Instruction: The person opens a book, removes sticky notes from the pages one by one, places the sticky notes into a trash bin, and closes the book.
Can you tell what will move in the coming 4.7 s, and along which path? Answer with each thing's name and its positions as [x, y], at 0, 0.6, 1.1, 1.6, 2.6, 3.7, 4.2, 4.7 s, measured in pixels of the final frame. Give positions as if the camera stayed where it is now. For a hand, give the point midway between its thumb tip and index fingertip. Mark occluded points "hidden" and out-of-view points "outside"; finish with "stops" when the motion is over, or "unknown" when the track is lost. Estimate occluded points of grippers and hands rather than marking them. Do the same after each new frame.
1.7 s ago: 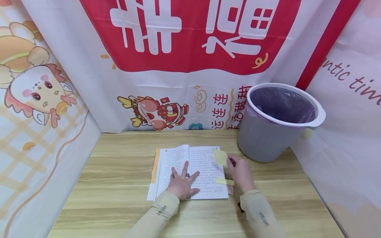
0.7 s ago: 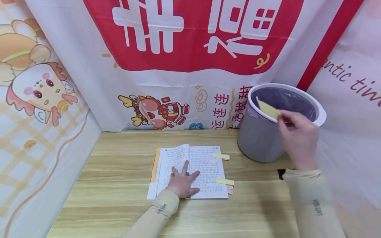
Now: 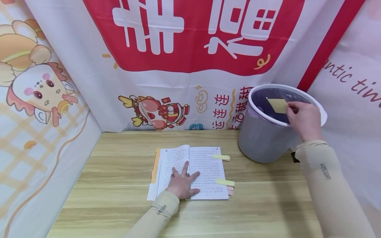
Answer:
right hand: [284, 105] [284, 104] [276, 101] [241, 136] [221, 183] [218, 181] [222, 183] [225, 182]

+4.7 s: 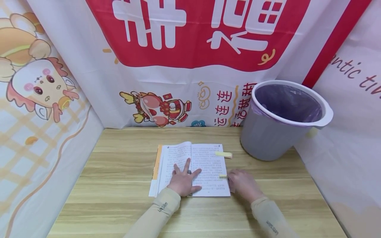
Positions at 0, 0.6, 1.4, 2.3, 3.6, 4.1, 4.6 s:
narrow yellow sticky strip: [226, 177] [243, 141] [276, 99] hidden hidden hidden hidden
right hand: [227, 180] [245, 145] [278, 103] [272, 104] [226, 162] [216, 158] [217, 157]

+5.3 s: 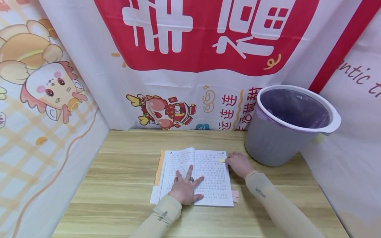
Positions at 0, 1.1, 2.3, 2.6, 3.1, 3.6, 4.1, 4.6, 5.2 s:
narrow yellow sticky strip: [224, 161] [253, 122] hidden hidden hidden hidden hidden hidden hidden
right hand: [226, 162] [259, 122] [294, 110] [292, 108] [272, 144] [242, 186] [231, 195] [225, 197] [225, 195]

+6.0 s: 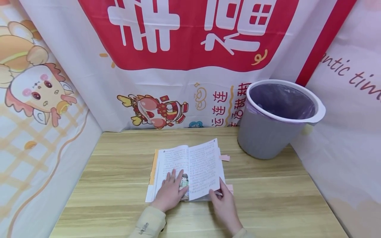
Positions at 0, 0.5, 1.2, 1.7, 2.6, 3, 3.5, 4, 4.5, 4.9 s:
left hand: [183, 178] [170, 183] [151, 182] [163, 165] [189, 177] [193, 185] [196, 188] [197, 191] stops
right hand: [210, 182] [187, 179] [175, 190] [174, 191] [196, 177] [201, 177] [197, 173] [195, 175] [197, 171] [204, 164]

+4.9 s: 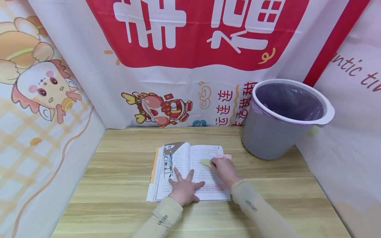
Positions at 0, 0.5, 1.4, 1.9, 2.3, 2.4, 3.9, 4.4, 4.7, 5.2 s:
square yellow sticky note: [207, 163] [216, 159] [263, 112] [291, 96] [289, 98] [287, 100] hidden hidden hidden hidden
right hand: [208, 164] [217, 156] [267, 116] [295, 98] [292, 101] [290, 102] [226, 181] [224, 186] stops

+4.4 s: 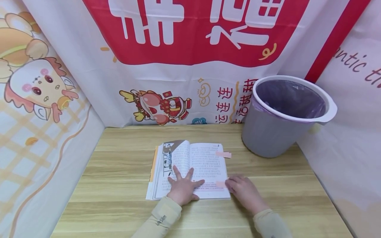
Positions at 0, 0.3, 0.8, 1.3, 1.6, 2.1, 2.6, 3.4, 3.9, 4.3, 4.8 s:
narrow pink sticky strip: [223, 184] [223, 185] [223, 184] [223, 184] [223, 183] [241, 174] [256, 138] [289, 91] [285, 96] hidden hidden
right hand: [224, 185] [223, 184] [224, 185] [224, 184] [225, 182] [233, 169] [260, 142] [293, 97] [288, 100] [285, 102] [287, 94]

